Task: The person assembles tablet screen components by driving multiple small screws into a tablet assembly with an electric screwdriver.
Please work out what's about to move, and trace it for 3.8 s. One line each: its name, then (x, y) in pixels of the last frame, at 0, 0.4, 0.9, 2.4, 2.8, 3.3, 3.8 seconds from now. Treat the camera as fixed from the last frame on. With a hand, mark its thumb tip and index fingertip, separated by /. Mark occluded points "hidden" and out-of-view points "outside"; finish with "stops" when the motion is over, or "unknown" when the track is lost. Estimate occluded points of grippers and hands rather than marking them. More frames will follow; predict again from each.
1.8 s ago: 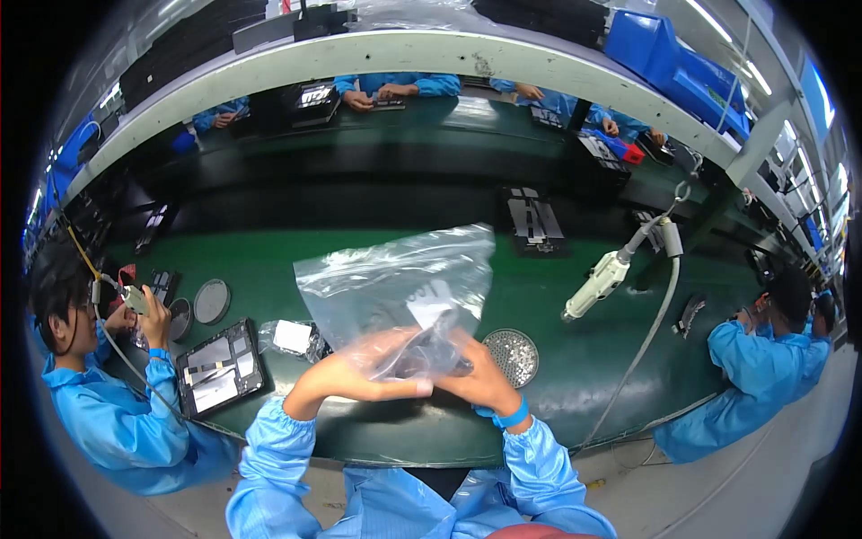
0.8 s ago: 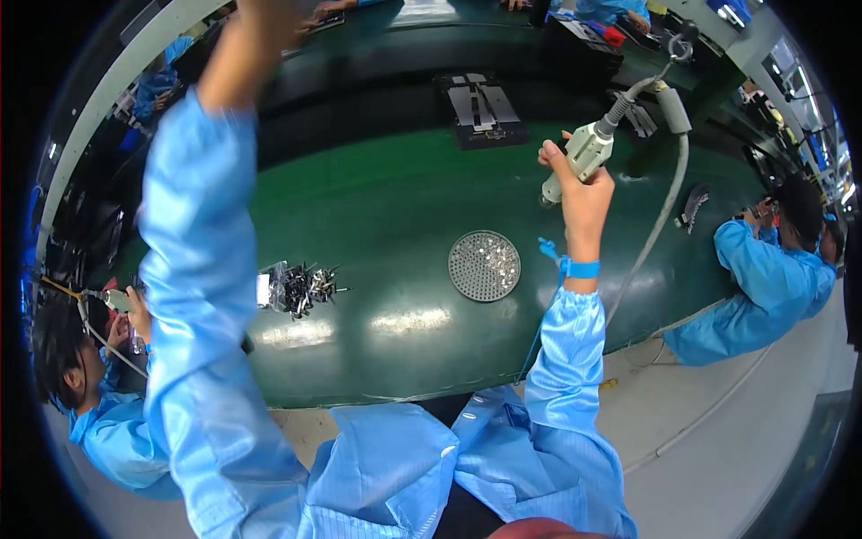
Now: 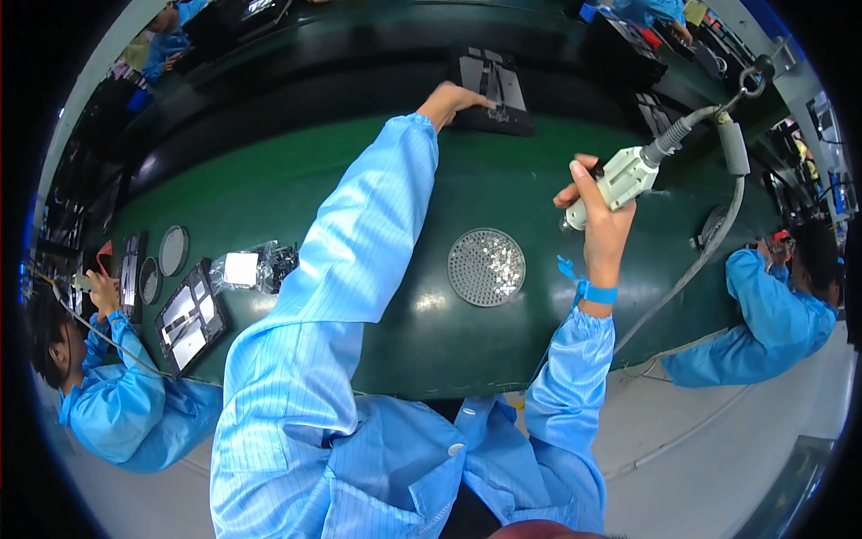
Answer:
white electric screwdriver: (616, 185) (580, 179) (568, 195) (539, 209) (521, 222) (515, 220) (511, 221)
black and silver tablet assembly: (492, 90) (399, 133) (389, 315) (389, 325) stops
left hand: (482, 99)/(458, 100) (369, 116)/(371, 115) (376, 360)/(354, 340) (331, 239)/(335, 230) (333, 247)/(335, 240) stops
right hand: (563, 160)/(567, 154) (553, 156)/(552, 140) (537, 163)/(545, 159) (511, 178)/(506, 176) (503, 190)/(491, 194) (498, 193)/(483, 195) (493, 193)/(478, 197)

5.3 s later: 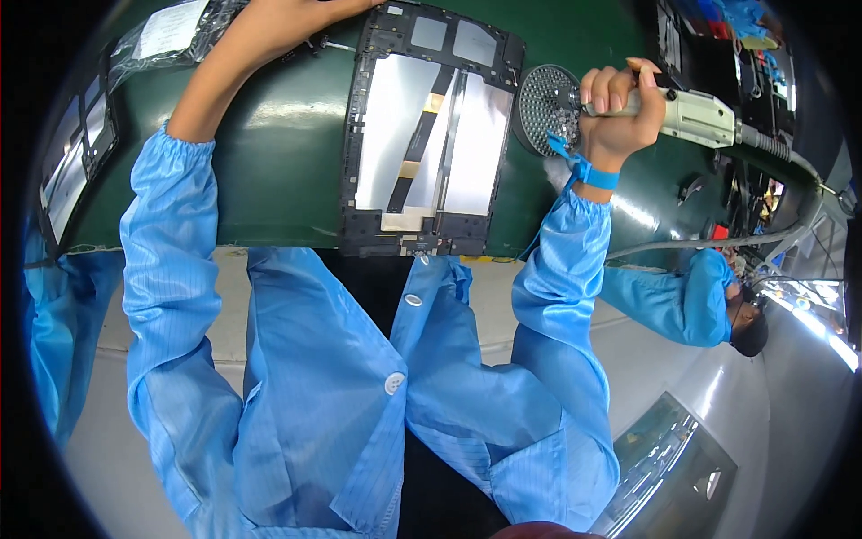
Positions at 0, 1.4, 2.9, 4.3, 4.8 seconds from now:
white electric screwdriver: (673, 115) (667, 26) outside (686, 50) (695, 138)
black and silver tablet assembly: (431, 132) (431, 132) (431, 132) (431, 132) outside
left hand: outside outside outside (416, 235)/(426, 172) outside
right hand: (651, 76)/(628, 63) outside outside (642, 6)/outside (677, 103)/(672, 90)

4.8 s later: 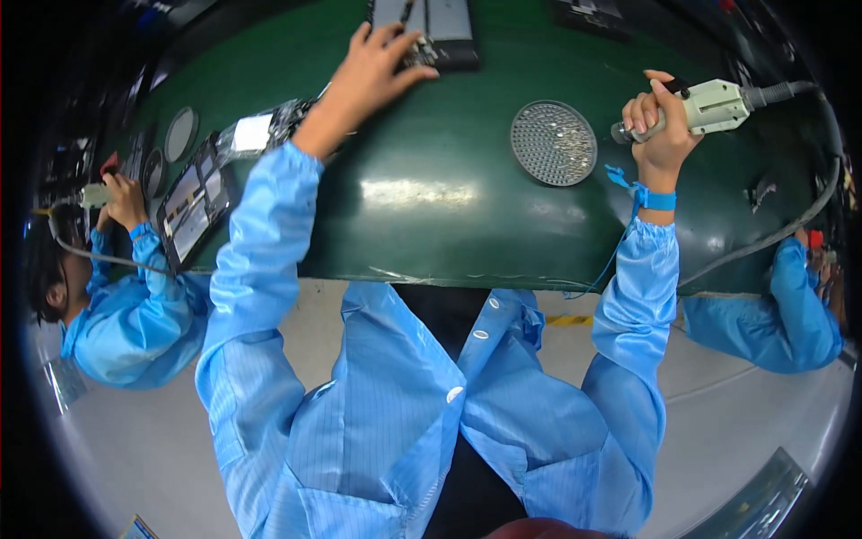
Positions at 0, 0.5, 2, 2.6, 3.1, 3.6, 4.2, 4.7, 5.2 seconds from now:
white electric screwdriver: (694, 110) (695, 128) (684, 126) (687, 127) (632, 65) (633, 75) (628, 73) (617, 62) (651, 85)
black and silver tablet assembly: (426, 22) outside hidden hidden hidden hidden hidden hidden hidden
small thin metal strip: hidden hidden hidden (324, 90) (350, 53) hidden hidden hidden (410, 92)
left hand: (432, 75)/(419, 32) outside (354, 159)/(339, 147) (325, 105)/(335, 98) (350, 61)/(353, 59) (371, 72)/(374, 60) (362, 83)/(368, 77) (382, 83)/(385, 84) (398, 90)/(401, 95)
right hand: (658, 83)/(649, 72) (649, 98)/(642, 88) (647, 100)/(637, 87) (648, 102)/(640, 86) (582, 50)/(569, 43) (594, 61)/(567, 48) (592, 55)/(576, 49) (570, 48)/(555, 46) (613, 55)/(587, 33)

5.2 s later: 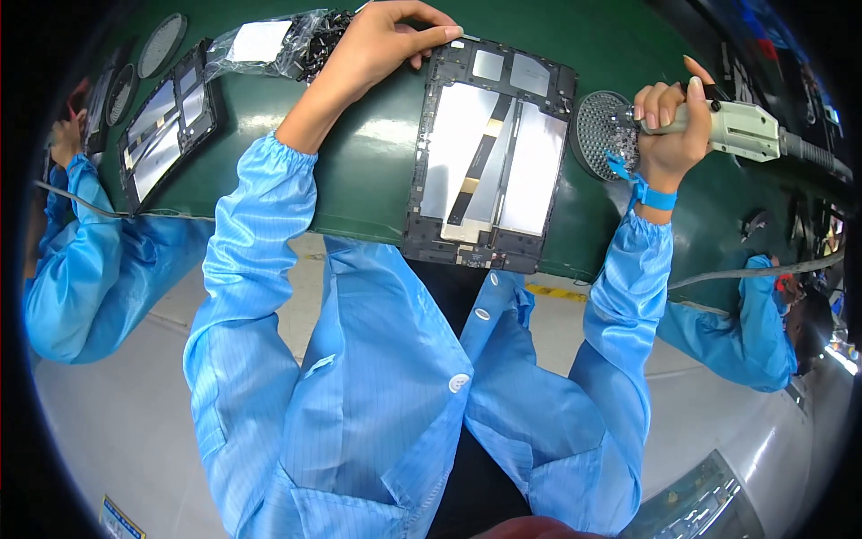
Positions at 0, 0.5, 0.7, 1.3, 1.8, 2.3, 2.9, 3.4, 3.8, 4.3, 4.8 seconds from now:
white electric screwdriver: (721, 127) (708, 71) (660, 10) outside outside outside outside outside (708, 61) (727, 131) (712, 106)
black and silver tablet assembly: (492, 154) (492, 154) (492, 154) (492, 154) (492, 154) (492, 154) (492, 154) (492, 154) (496, 124) hidden hidden
left hand: (458, 30)/(456, 37) (470, 35)/(466, 38) (472, 35)/(468, 45) (471, 40)/(474, 44) (474, 39)/(477, 46) (476, 39)/(473, 52) (481, 36)/(479, 46) (486, 251)/(468, 163) (461, 232)/(444, 147) outside (487, 44)/(485, 34)
right hand: (699, 87)/(678, 54) (671, 32)/(633, 11) outside outside outside outside outside outside (666, 17)/(658, 7) (714, 101)/(694, 84) (674, 71)/(661, 68)

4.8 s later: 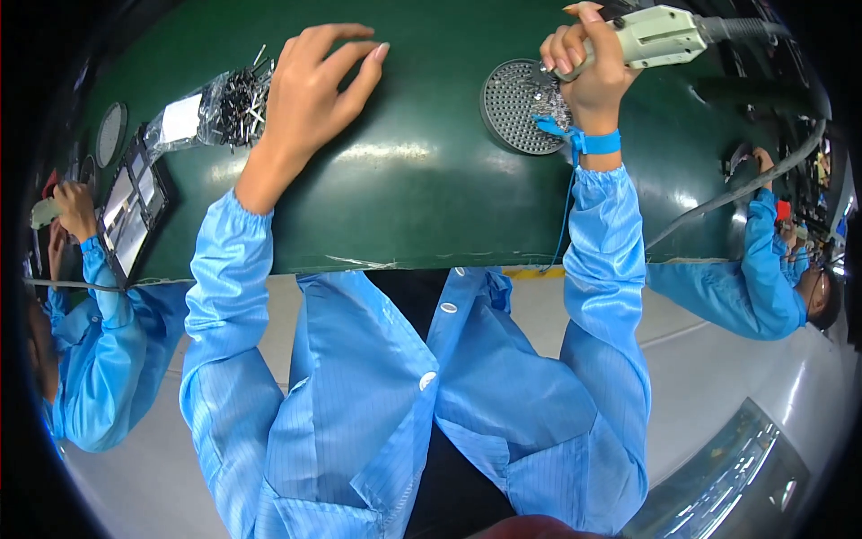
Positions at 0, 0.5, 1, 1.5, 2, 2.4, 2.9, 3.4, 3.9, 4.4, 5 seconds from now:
white electric screwdriver: (642, 40) (637, 45) (642, 47) (624, 36) (649, 46) (598, 45) (653, 44) stops
black and silver tablet assembly: hidden outside outside outside outside outside outside (388, 193) stops
small thin metal strip: hidden hidden hidden hidden hidden hidden hidden (292, 93) (291, 84) (320, 63) (340, 71)
left hand: (381, 54)/(376, 44) (378, 89)/(358, 89) (378, 79)/(355, 94) (380, 78)/(359, 92) outside outside outside (330, 190)/(306, 171) (288, 86)/(281, 76) (314, 63)/(307, 68) (334, 72)/(336, 67)
right hand: (589, 15)/(574, 16) (598, 19)/(572, 18) (604, 17)/(578, 19) (591, 9)/outside (572, 12)/outside (563, 29)/(567, 10) (593, 9)/outside (610, 19)/(593, 1) (605, 20)/outside (601, 20)/outside (603, 20)/outside

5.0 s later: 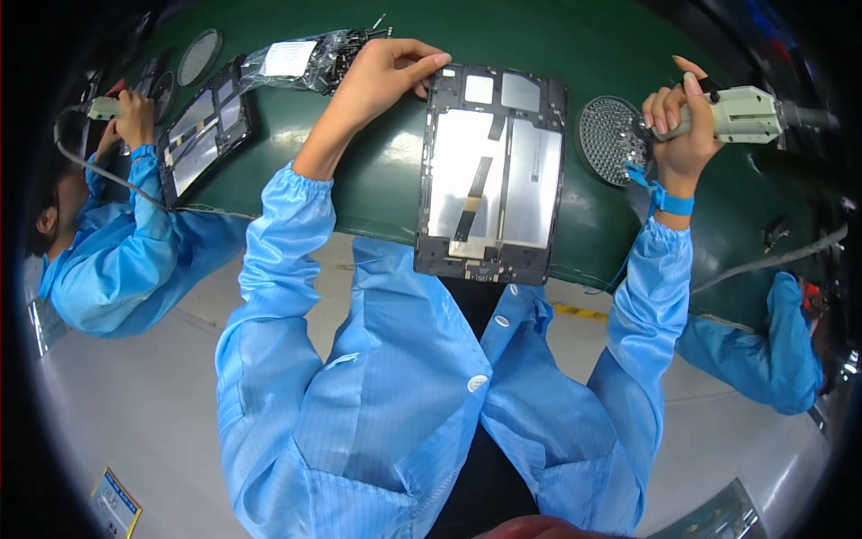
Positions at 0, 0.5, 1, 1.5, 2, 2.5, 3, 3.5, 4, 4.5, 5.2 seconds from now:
white electric screwdriver: (727, 116) outside outside outside outside outside outside (694, 43) (752, 140) (709, 99) (704, 93)
black and silver tablet assembly: (493, 172) (493, 172) (493, 172) (493, 172) (493, 172) (493, 172) (493, 172) (504, 136) hidden hidden hidden
left hand: (449, 62)/(448, 59) (478, 72)/(483, 75) (481, 71)/(488, 82) (480, 70)/(487, 83) (479, 72)/(482, 86) (482, 70)/(484, 85) (452, 69)/(445, 43) (464, 240)/(467, 170) (521, 0)/outside (540, 32)/(538, 13) (511, 80)/(507, 71)
right hand: (691, 80)/(674, 57) outside outside outside outside outside/(478, 10) outside outside (725, 111)/(714, 90) (671, 77)/(655, 65) (651, 65)/(641, 63)

